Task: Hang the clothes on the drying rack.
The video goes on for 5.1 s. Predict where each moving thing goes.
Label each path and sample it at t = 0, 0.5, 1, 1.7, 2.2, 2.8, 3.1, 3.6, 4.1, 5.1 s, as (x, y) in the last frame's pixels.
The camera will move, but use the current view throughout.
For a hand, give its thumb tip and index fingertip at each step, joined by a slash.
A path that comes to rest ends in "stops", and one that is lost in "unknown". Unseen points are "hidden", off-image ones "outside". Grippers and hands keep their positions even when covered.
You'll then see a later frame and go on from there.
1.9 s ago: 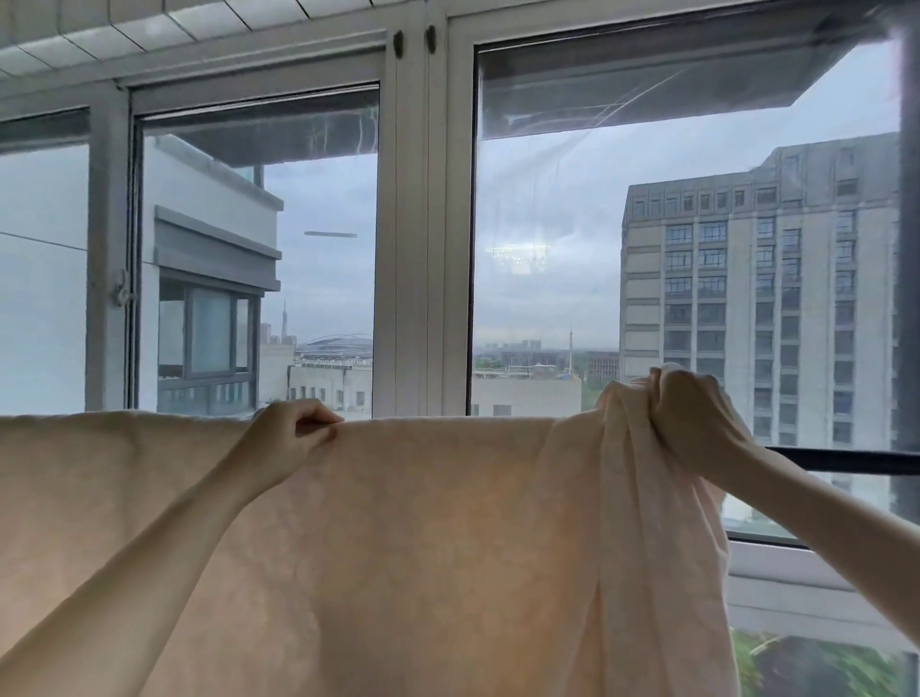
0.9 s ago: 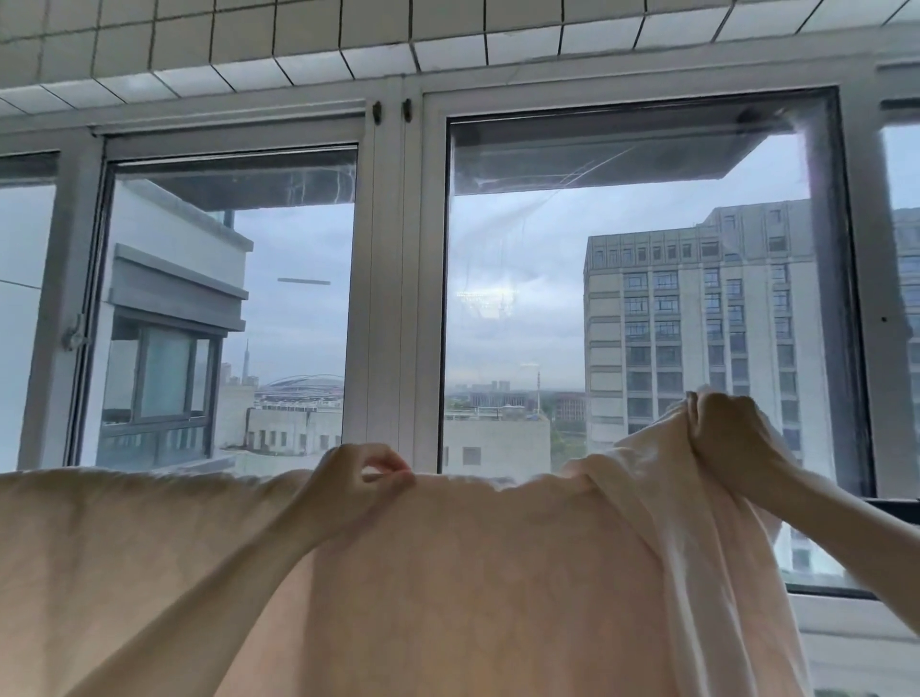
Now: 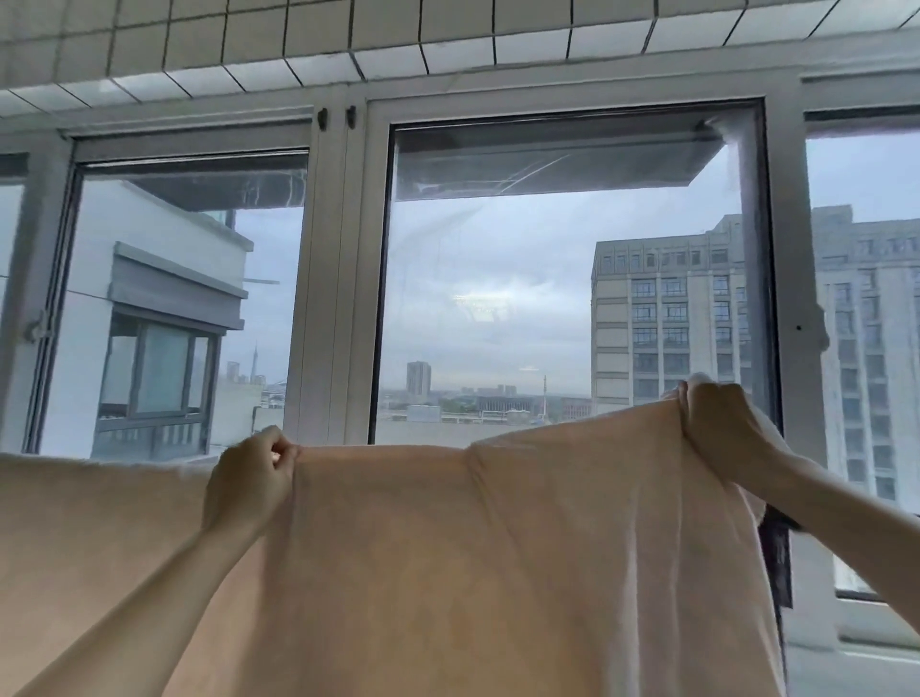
peach sheet with navy trim: (388, 575) (478, 587) (488, 586) (539, 624) (599, 624) (601, 627) (599, 626) (563, 586) (462, 628) (271, 581)
left hand: (296, 448)/(291, 461) (363, 458)/(369, 468) (468, 464)/(469, 474) (503, 464)/(506, 468) (625, 480)/(631, 487) (670, 486)/(675, 494) (628, 455)/(626, 466) (529, 417)/(532, 427) (597, 439)/(547, 477) (322, 392)/(340, 396)
right hand: (693, 383)/(686, 414) (771, 393)/(775, 427) (768, 389)/(775, 424) (817, 398)/(827, 453) (919, 504)/(905, 507) (872, 538)/(863, 518) (875, 495)/(874, 494) (767, 417)/(806, 427) (575, 392)/(609, 406) (444, 407)/(452, 415)

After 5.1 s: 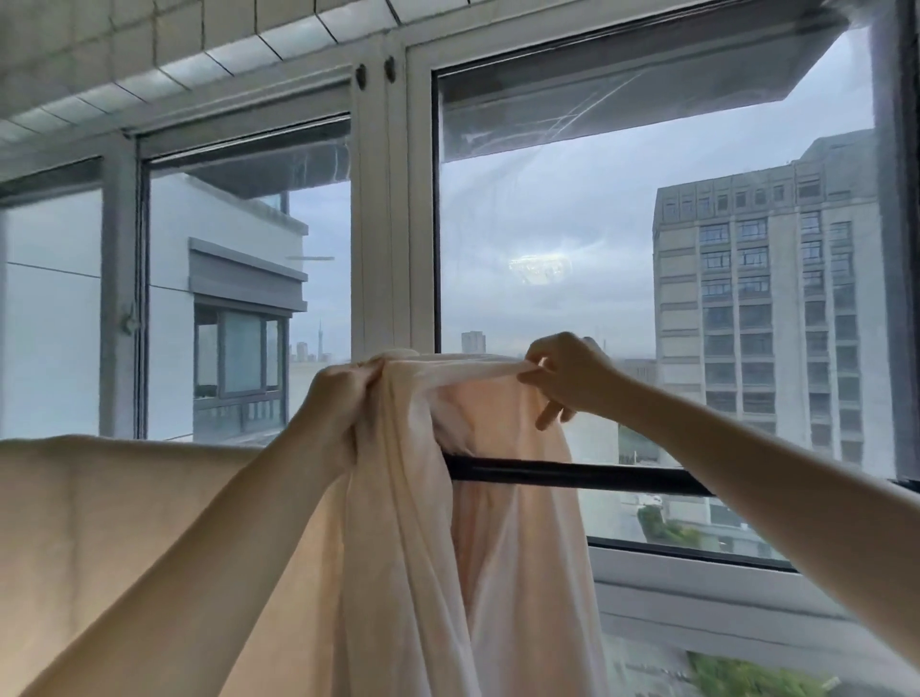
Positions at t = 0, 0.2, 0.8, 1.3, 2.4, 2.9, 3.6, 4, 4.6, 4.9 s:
peach sheet with navy trim: (352, 560) (295, 555) (260, 567) (327, 564) (458, 613) (447, 601) (460, 617) (334, 595) (335, 596) (385, 587)
left hand: (386, 364)/(406, 368) (338, 393)/(353, 394) (342, 402)/(353, 423) (355, 417)/(357, 462) (511, 442)/(516, 448) (732, 492)/(648, 487) (547, 400)/(558, 387) (446, 453)/(452, 440) (396, 446)/(412, 451) (409, 435)/(413, 448)
right hand: (518, 375)/(527, 383) (460, 380)/(462, 379) (395, 432)/(395, 428) (540, 375)/(535, 377) (727, 369)/(759, 431) (736, 468)/(730, 450) (590, 377)/(588, 389) (472, 444)/(482, 443) (541, 423)/(550, 431) (627, 384)/(625, 396)

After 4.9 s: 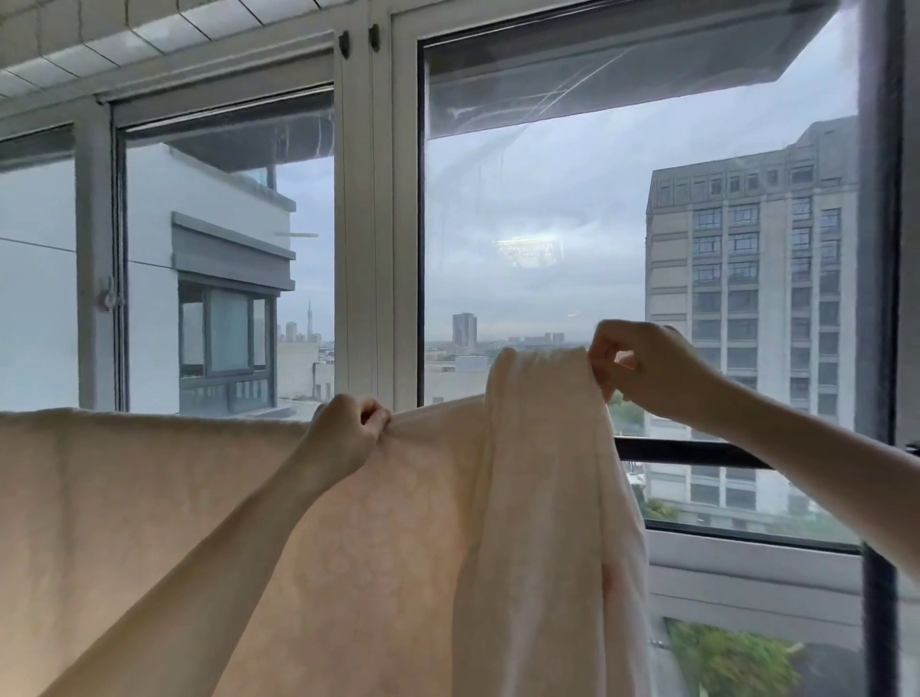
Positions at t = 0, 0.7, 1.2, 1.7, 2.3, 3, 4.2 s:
peach sheet with navy trim: (359, 553) (406, 566) (410, 577) (386, 573) (378, 551) (462, 561) (524, 577)
left hand: (387, 410)/(391, 423) (417, 409)/(419, 425) (586, 420)/(512, 442) (502, 393)/(490, 407) (515, 399)/(496, 415) (496, 418)/(490, 425) (514, 424)/(530, 429)
right hand: (598, 362)/(595, 373) (649, 408)/(671, 421) (573, 394)/(568, 407) (502, 413)/(514, 403) (568, 334)/(569, 334) (716, 314)/(715, 318) (913, 350)/(918, 352)

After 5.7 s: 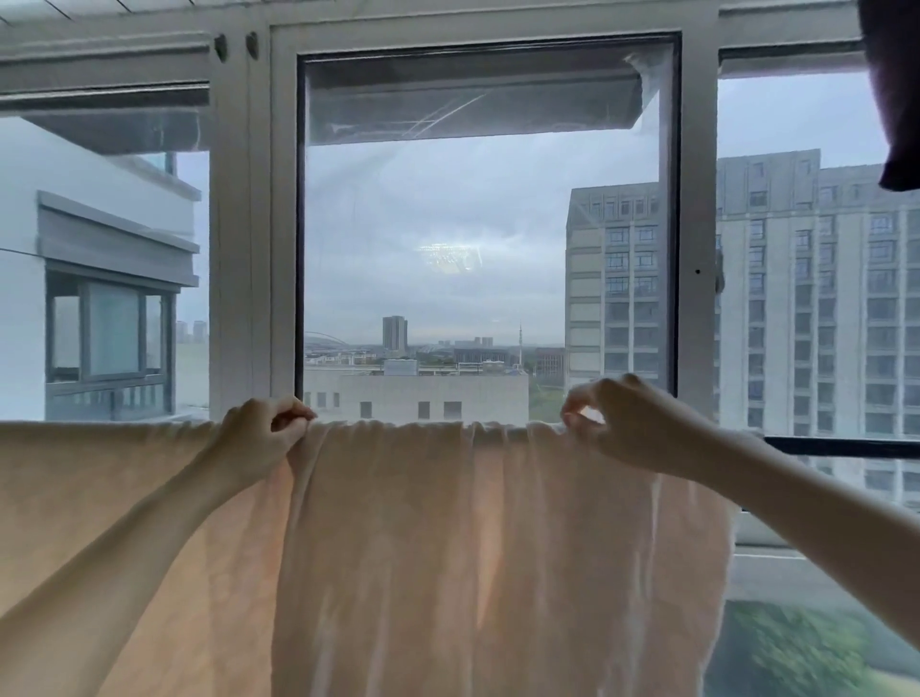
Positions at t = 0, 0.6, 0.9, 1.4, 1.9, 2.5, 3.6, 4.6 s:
peach sheet with navy trim: (367, 560) (331, 568) (332, 551) (326, 556) (319, 562) (368, 558) (351, 546) (370, 553)
left hand: (305, 423)/(319, 420) (268, 433)/(269, 430) (264, 415)/(261, 415) (277, 427)/(275, 429) (266, 419)/(263, 424) (411, 423)/(414, 418) (399, 439)/(402, 419) (413, 417)/(429, 402)
right hand: (567, 413)/(561, 412) (516, 387)/(524, 387) (565, 382)/(573, 382) (405, 433)/(407, 405) (478, 400)/(484, 398) (599, 396)/(600, 393) (538, 365)/(542, 374) (568, 423)/(562, 422)

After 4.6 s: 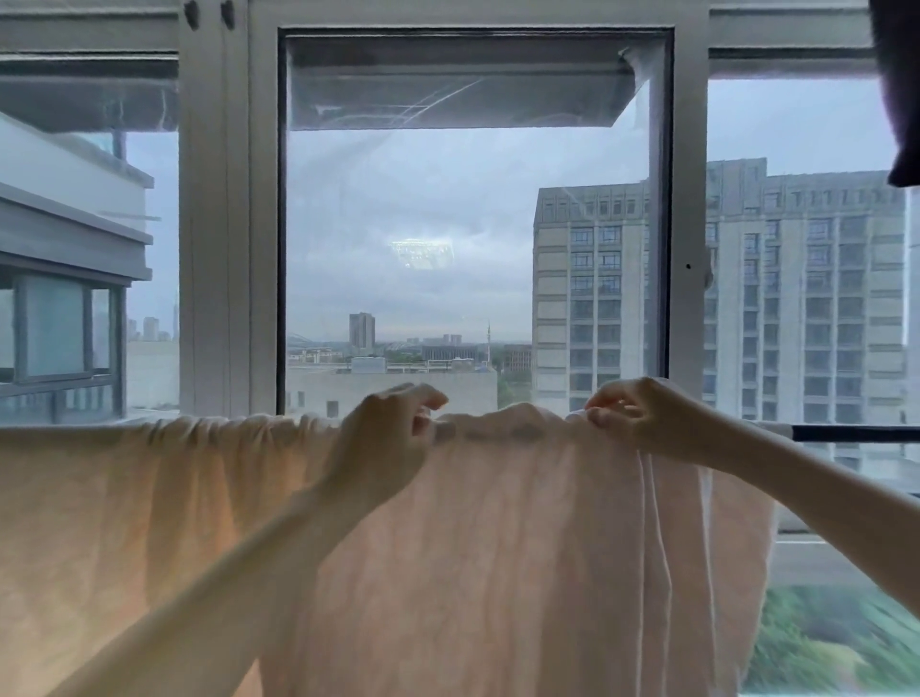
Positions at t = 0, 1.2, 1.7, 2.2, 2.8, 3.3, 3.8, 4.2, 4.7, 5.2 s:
peach sheet with navy trim: (388, 560) (352, 536) (385, 541) (381, 528) (414, 536) (415, 512) (374, 531) (314, 537) (257, 559) (291, 557)
left hand: (431, 413)/(446, 397) (333, 399)/(340, 402) (479, 431)/(470, 430) (409, 413)/(416, 419) (490, 395)/(502, 383) (719, 505)/(712, 443) (558, 418)/(565, 415) (393, 400)/(399, 390) (340, 415)/(368, 401) (396, 419)/(376, 425)
right hand: (590, 416)/(582, 416) (493, 403)/(486, 398) (561, 422)/(555, 421) (615, 351)/(617, 355) (682, 425)/(671, 420) (670, 405)/(663, 415) (602, 339)/(603, 345) (476, 342)/(483, 362) (461, 390)/(451, 397) (487, 423)/(489, 423)

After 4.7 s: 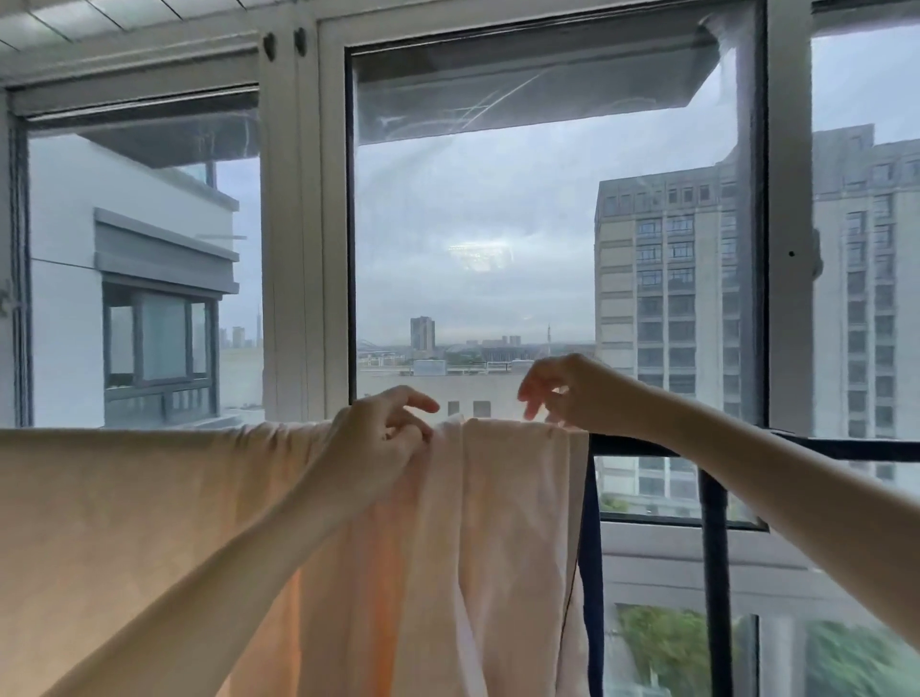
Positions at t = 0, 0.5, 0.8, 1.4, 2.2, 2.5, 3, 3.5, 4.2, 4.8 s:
peach sheet with navy trim: (338, 568) (369, 566) (347, 576) (426, 578) (815, 662) (910, 696) outside outside outside outside
left hand: (413, 424)/(441, 410) (469, 428)/(449, 433) (451, 427)/(436, 436) (466, 427)/(476, 420) (841, 425)/(845, 429) outside outside outside outside outside
right hand: (535, 397)/(524, 405) (565, 433)/(568, 433) (558, 433)/(559, 428) (745, 362)/(742, 369) outside outside outside outside outside outside

